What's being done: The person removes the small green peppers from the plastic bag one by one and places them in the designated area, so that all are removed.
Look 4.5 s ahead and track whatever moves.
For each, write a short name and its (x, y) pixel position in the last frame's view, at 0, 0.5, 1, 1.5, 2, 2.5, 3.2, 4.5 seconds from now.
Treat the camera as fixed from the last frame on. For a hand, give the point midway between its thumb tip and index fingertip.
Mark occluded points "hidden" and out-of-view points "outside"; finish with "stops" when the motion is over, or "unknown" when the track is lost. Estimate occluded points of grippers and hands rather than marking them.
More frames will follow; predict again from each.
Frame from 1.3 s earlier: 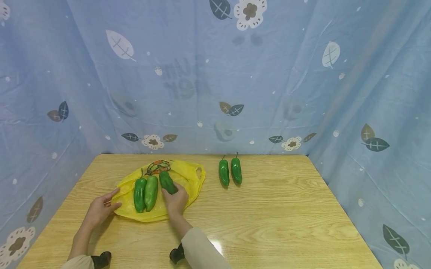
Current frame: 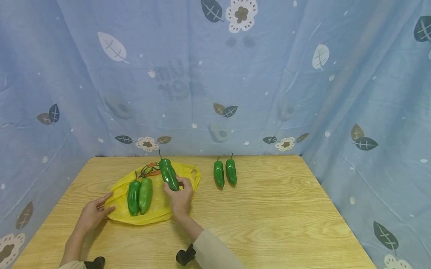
dark green pepper: (169, 175) (172, 176) (178, 179) (186, 180) (197, 178) (207, 176) (224, 172) (246, 173)
right hand: (169, 181) (172, 182) (179, 185) (187, 186) (198, 185) (208, 182) (225, 178) (248, 179)

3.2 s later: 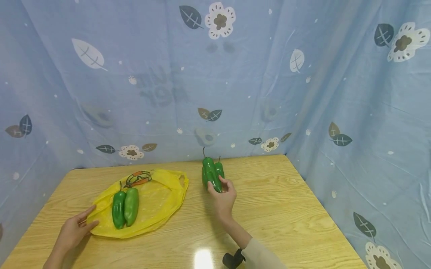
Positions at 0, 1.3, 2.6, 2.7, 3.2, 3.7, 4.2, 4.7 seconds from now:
dark green pepper: (212, 176) (234, 175) stops
right hand: (213, 182) (236, 181) stops

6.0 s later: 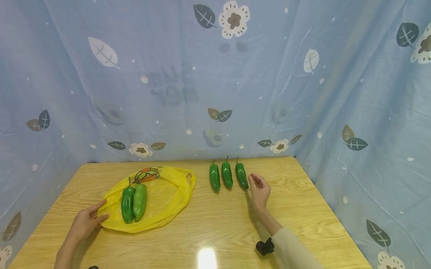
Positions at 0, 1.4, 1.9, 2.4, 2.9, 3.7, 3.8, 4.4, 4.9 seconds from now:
right hand: (252, 177) (218, 191) (192, 200) (168, 204) (142, 206) (136, 204) (137, 205) (135, 203) (141, 203)

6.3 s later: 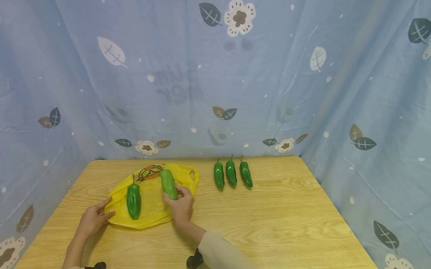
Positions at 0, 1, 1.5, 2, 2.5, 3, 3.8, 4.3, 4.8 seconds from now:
light green pepper: (170, 186) (220, 207) (225, 220) (224, 213) (224, 208) (221, 211) stops
right hand: (169, 190) (221, 213) (226, 225) (225, 220) (226, 213) (243, 196) (204, 196) (178, 192) (149, 197)

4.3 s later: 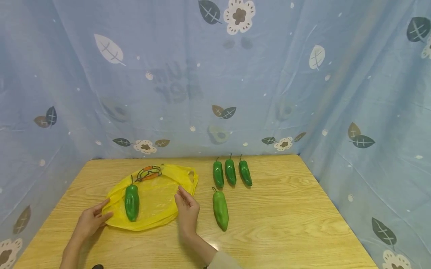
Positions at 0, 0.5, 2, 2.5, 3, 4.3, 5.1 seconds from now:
dark green pepper: (132, 203) (132, 203) (133, 199) (136, 196) (136, 196) (230, 179) (242, 205)
right hand: (177, 192) (148, 197) (135, 204) (136, 199) (134, 202) (230, 185) (243, 212)

